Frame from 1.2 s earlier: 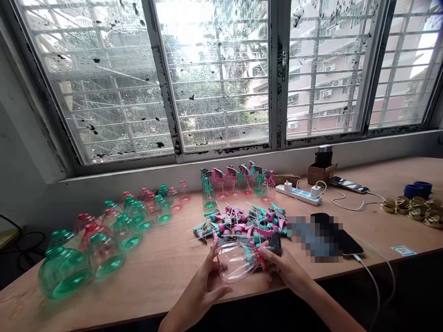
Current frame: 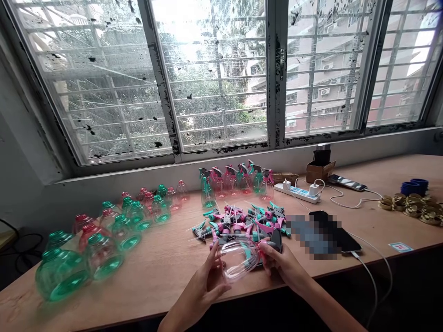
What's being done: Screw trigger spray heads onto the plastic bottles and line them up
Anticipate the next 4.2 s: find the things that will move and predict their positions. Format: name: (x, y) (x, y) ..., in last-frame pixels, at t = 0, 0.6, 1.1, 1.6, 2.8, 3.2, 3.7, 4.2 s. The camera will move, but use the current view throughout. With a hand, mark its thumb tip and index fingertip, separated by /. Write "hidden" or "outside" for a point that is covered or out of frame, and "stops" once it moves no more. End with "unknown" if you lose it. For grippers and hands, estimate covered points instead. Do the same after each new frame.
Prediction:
right hand: (261, 243)/(262, 248) (260, 246)/(263, 259) (260, 248)/(261, 256) (259, 248)/(260, 251) stops

